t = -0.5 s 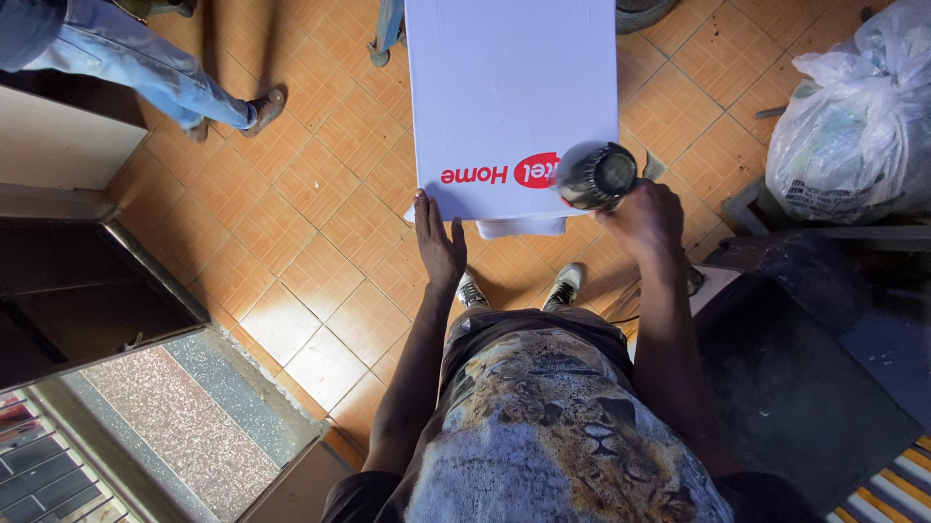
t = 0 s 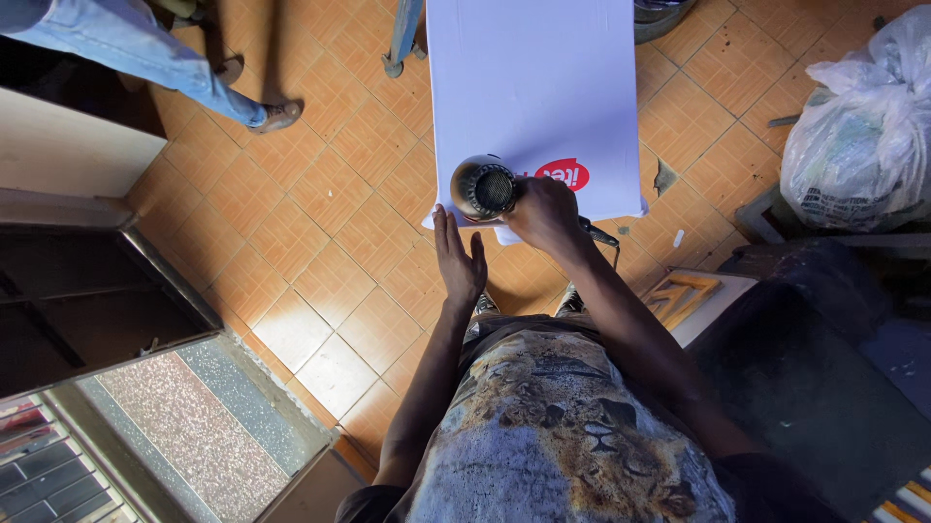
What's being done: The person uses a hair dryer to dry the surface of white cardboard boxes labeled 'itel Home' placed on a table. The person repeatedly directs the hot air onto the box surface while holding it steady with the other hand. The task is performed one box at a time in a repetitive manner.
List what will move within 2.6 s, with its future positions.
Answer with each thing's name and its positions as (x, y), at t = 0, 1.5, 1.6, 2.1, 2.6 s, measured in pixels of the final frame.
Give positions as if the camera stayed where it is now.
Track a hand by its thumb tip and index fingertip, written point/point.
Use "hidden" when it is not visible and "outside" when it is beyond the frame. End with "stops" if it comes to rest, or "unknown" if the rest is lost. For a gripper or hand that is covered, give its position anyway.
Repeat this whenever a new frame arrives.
black hair dryer: (487, 190) (540, 179) (528, 185) (635, 165) (555, 181)
left hand: (477, 232)/(452, 212) (556, 253)/(557, 233) (545, 246)/(546, 232) (500, 223)/(475, 198) (480, 219)/(436, 200)
right hand: (504, 207)/(513, 200) (546, 204)/(558, 199) (534, 210)/(550, 202) (628, 196)/(653, 199) (563, 209)/(576, 203)

